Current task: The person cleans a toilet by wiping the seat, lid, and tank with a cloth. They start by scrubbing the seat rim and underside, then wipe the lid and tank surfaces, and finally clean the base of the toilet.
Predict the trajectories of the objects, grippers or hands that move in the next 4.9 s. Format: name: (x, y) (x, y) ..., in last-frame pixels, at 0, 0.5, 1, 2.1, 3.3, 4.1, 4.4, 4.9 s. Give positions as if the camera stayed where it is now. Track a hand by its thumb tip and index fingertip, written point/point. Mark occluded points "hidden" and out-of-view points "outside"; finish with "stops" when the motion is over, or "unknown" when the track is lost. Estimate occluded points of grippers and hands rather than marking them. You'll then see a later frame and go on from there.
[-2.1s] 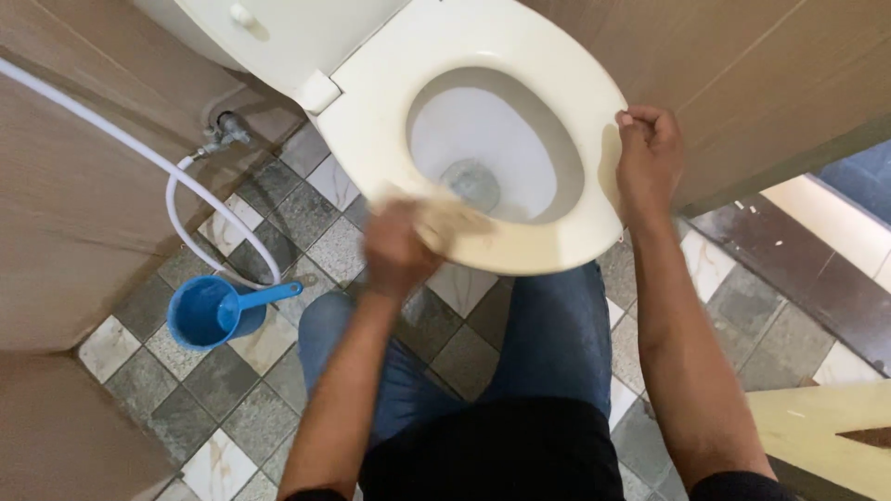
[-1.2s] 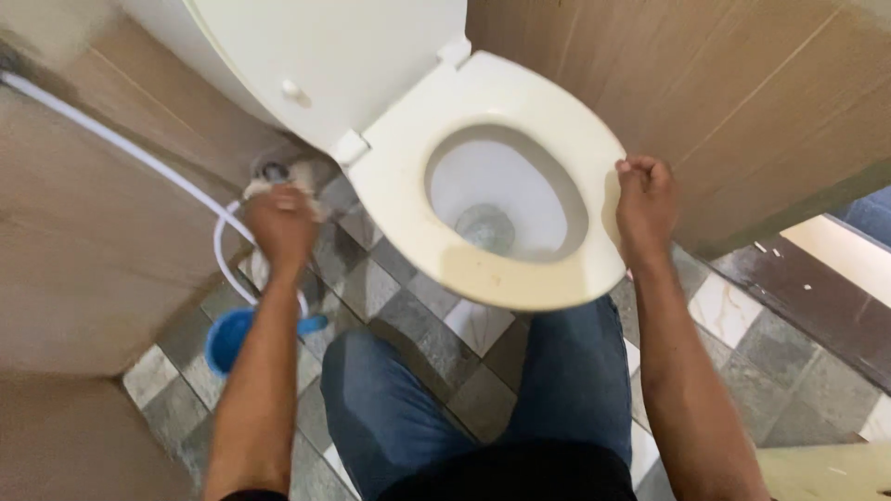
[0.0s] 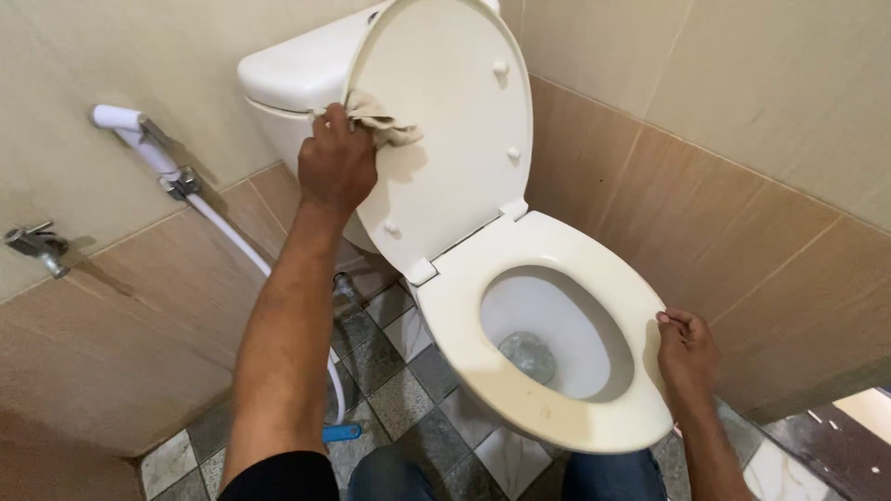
beige cleaning cloth: (376, 122) (388, 109) (528, 196) (501, 6) (445, 45) (408, 186) (487, 58) (524, 92)
left hand: (365, 136)/(354, 140) (382, 121)/(380, 125) (468, 243)/(496, 190) (370, 98)/(362, 50) (355, 94)/(362, 60) (375, 100)/(364, 63) (360, 99)/(352, 66) (353, 94)/(345, 58)
right hand: (664, 317)/(664, 314) (649, 320)/(674, 306) (502, 211)/(514, 191) (484, 26)/outside (424, 68)/(446, 25) (411, 203)/(410, 168) (474, 73)/(500, 30) (509, 94)/(529, 82)

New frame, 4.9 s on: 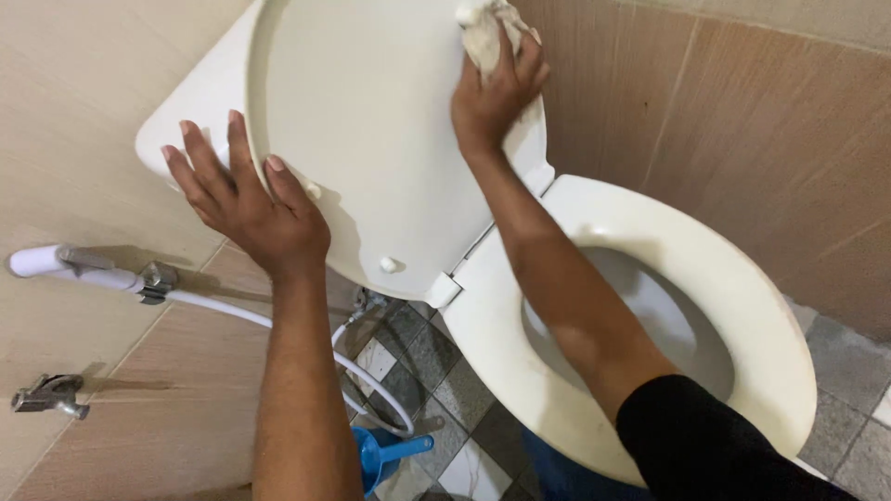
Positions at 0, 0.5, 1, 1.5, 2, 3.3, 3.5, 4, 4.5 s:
beige cleaning cloth: (493, 36) (423, 76) (449, 90) hidden hidden (520, 175) (513, 187) (557, 107) (526, 141)
right hand: (474, 45)/(495, 21) (418, 109)/(409, 60) (454, 91)/(455, 68) unknown

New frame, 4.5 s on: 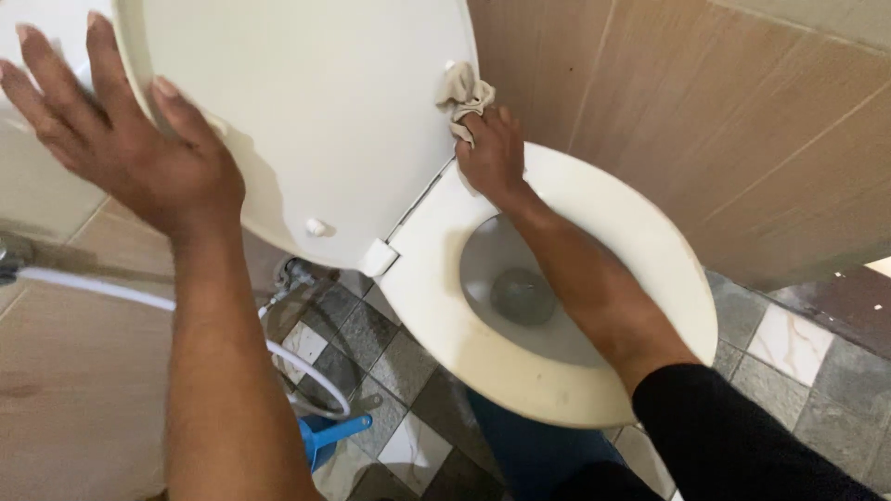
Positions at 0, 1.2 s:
beige cleaning cloth: (465, 97) (435, 271)
left hand: (150, 88)/(95, 23) (158, 88)/(107, 37)
right hand: (462, 146)/(460, 136) (449, 280)/(430, 283)

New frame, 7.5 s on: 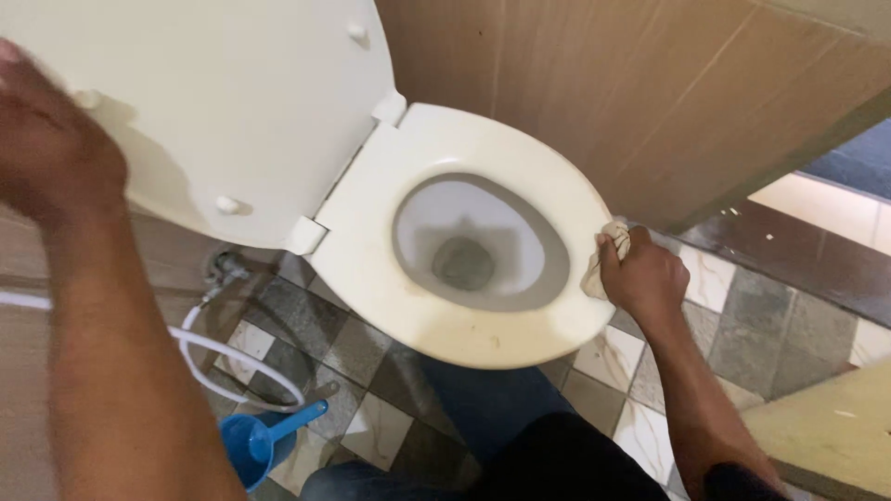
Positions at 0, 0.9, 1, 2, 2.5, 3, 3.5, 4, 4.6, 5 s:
beige cleaning cloth: (607, 253) (691, 147) (658, 148) (316, 242) (368, 102) (296, 238) (359, 324) (351, 299) (590, 207) (438, 219)
right hand: (602, 237)/(628, 247) (724, 135)/(719, 98) (665, 138)/(673, 101) (346, 267)/(320, 258) (336, 136)/(346, 130) (329, 275)/(317, 254) (376, 343)/(366, 324) (399, 340)/(386, 319) (589, 208)/(596, 190) (464, 201)/(438, 173)

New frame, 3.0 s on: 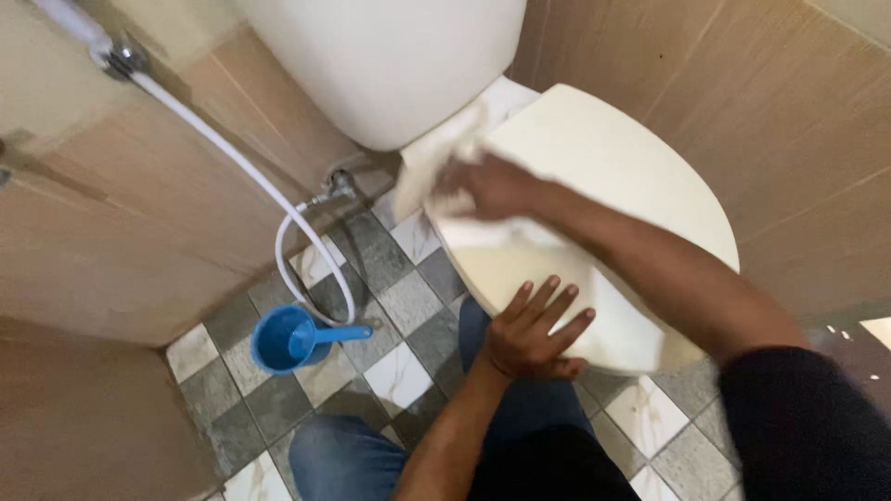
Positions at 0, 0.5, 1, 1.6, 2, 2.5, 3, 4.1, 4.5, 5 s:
beige cleaning cloth: (434, 178) (450, 275) (448, 252) (718, 280) (558, 222) (682, 131) (538, 101) (543, 111) (551, 138) (549, 104)
left hand: (589, 371)/(592, 315) (573, 358)/(581, 312) (451, 324)/(431, 290) (515, 296)/(507, 250) (513, 293)/(503, 247) stops
right hand: (446, 222)/(442, 200) (458, 298)/(455, 278) (471, 309)/(467, 286) (717, 280)/(732, 267) (591, 218)/(581, 182) (603, 155)/(612, 132) (504, 142)/(505, 114) (541, 112)/(559, 97) (548, 147)/(548, 122) (551, 107)/(562, 103)

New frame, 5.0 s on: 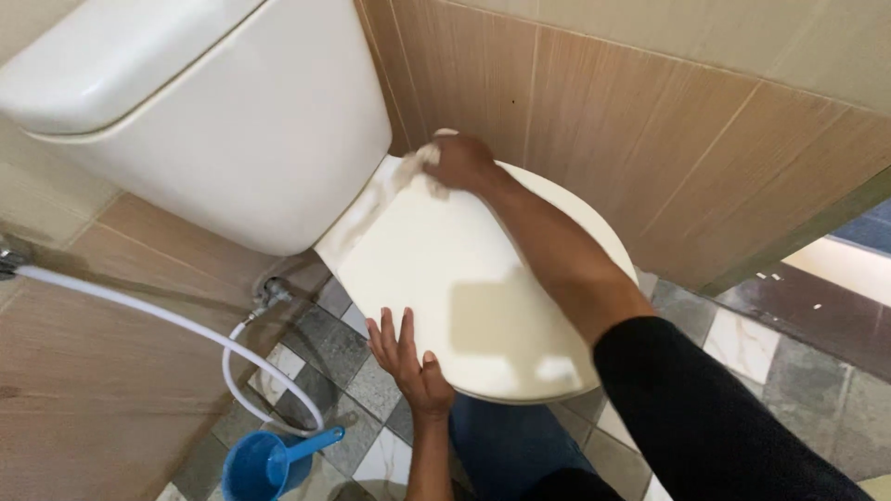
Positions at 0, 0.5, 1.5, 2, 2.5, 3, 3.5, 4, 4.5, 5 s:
beige cleaning cloth: (420, 164) (550, 185) (603, 361) (450, 136) (305, 293) (361, 213) (406, 149) (320, 249) (295, 263) (338, 204)
left hand: (427, 355)/(406, 312) (435, 355)/(411, 309) (429, 352)/(407, 308) (427, 355)/(408, 312) (423, 352)/(411, 310) (428, 349)/(414, 307) (423, 347)/(411, 303) stops
right hand: (423, 167)/(432, 160) (544, 190)/(557, 178) (571, 389)/(593, 354) (449, 137)/(457, 125) (302, 280)/(282, 279) (340, 242)/(333, 218) (399, 150)/(399, 135) (299, 238)/(310, 233) (306, 266)/(313, 254) (321, 221)/(342, 189)

